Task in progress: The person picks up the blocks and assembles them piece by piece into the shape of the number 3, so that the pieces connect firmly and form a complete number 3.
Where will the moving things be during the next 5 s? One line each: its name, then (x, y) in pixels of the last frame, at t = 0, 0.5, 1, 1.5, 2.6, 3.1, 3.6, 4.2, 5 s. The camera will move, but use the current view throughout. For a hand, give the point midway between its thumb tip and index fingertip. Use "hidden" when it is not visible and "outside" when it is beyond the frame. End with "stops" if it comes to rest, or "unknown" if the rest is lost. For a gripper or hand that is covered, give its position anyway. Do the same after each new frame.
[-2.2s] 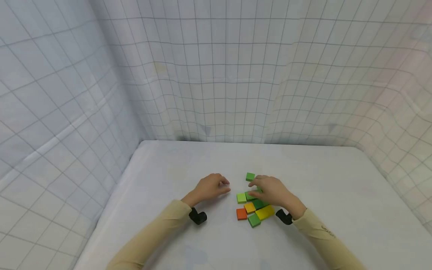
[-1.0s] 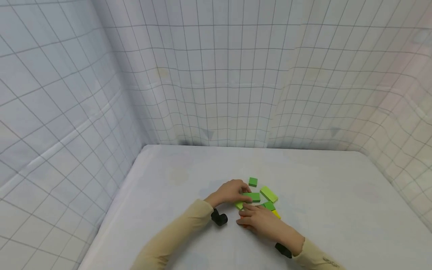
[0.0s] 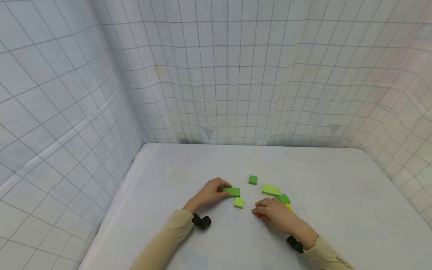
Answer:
right hand: (249, 214) (241, 208) (233, 205) (236, 202) (233, 200) (232, 199) (232, 198) (232, 198) (245, 208)

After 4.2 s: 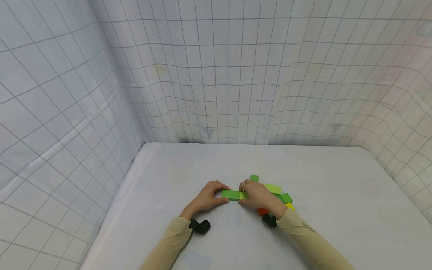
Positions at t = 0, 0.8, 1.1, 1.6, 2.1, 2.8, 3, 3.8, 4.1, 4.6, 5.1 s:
green square block: (254, 178) (254, 178) (254, 178) (254, 178) (254, 178) (249, 182) (249, 185) (250, 189) stops
right hand: (233, 198) (246, 208) (253, 211) (251, 188) (249, 177) (243, 183) (243, 186) (244, 190) (244, 191) (254, 186) (263, 204)

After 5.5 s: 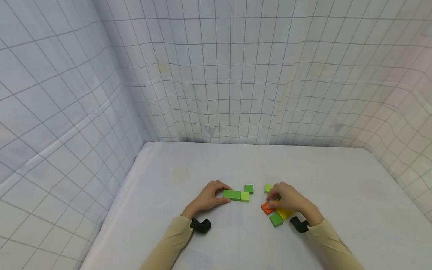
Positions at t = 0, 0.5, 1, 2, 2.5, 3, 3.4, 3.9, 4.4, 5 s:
red-orange square block: (267, 208) (263, 207) (262, 209) (250, 204) stops
green square block: (276, 219) (276, 219) (276, 219) (276, 219) (276, 219) (276, 219) (276, 220) (271, 210) (267, 201) (266, 208)
right hand: (261, 205) (257, 205) (256, 209) (245, 206) (254, 199) (270, 209) (267, 222) (261, 212) (258, 202) (258, 209)

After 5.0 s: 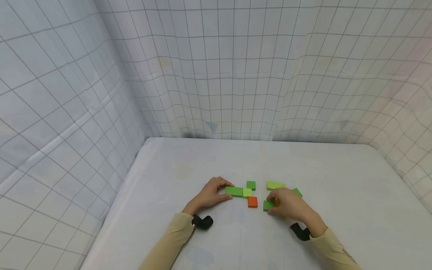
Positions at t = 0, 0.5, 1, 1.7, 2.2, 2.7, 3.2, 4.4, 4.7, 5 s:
green square block: (269, 205) (263, 211) (260, 213) (256, 213) stops
long yellow block: (290, 210) (290, 210) (290, 210) (290, 210) (290, 210) (291, 209) (290, 214) (262, 234) (252, 232) (251, 232)
right hand: (260, 207) (255, 213) (255, 216) (251, 217) (273, 200) (283, 210) (283, 216) (258, 237) (249, 236) (251, 235)

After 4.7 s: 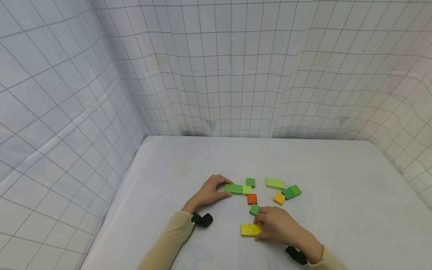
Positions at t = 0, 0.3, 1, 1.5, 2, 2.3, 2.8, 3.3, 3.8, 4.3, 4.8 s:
long yellow block: (251, 230) (250, 230) (240, 220) (240, 217) (240, 217) (241, 217) (240, 216) (236, 215) stops
yellow-orange square block: (279, 198) (279, 198) (279, 198) (279, 198) (279, 198) (279, 198) (279, 198) (279, 198) (278, 197) (275, 207) (268, 226)
right hand: (249, 233) (250, 233) (240, 223) (240, 220) (240, 219) (240, 219) (240, 219) (260, 200) (272, 199) (268, 210) (261, 230)

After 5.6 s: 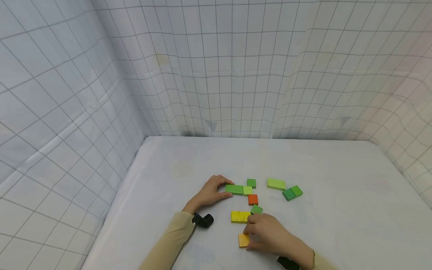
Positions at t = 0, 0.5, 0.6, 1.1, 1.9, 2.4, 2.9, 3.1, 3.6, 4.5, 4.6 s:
yellow-orange square block: (244, 240) (233, 233) (232, 231) (225, 226) (221, 218) (221, 218) (221, 218) (221, 218) (221, 217) (225, 212) (226, 212)
right hand: (239, 242) (228, 234) (227, 234) (220, 229) (217, 220) (228, 217) (228, 218) (223, 218) (217, 221) (220, 217) (220, 217)

